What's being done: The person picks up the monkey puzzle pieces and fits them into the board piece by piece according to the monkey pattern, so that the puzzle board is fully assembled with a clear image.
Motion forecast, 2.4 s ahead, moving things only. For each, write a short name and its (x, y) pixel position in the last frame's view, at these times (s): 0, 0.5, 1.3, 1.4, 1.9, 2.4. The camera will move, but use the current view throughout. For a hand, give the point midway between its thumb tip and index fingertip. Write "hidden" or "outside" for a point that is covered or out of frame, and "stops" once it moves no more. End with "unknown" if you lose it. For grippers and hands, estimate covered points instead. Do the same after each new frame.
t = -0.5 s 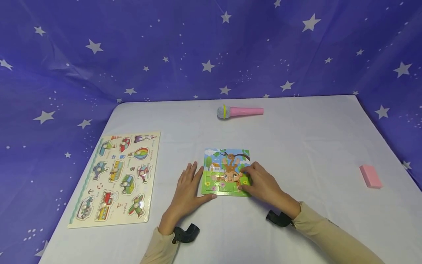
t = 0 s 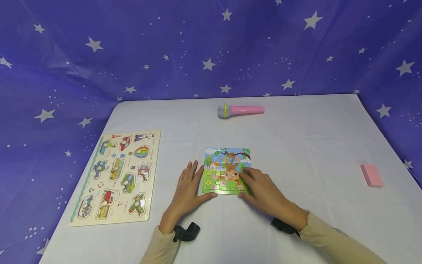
right hand: (238, 186) (238, 202) (237, 200) (237, 200) (237, 197) (233, 193)

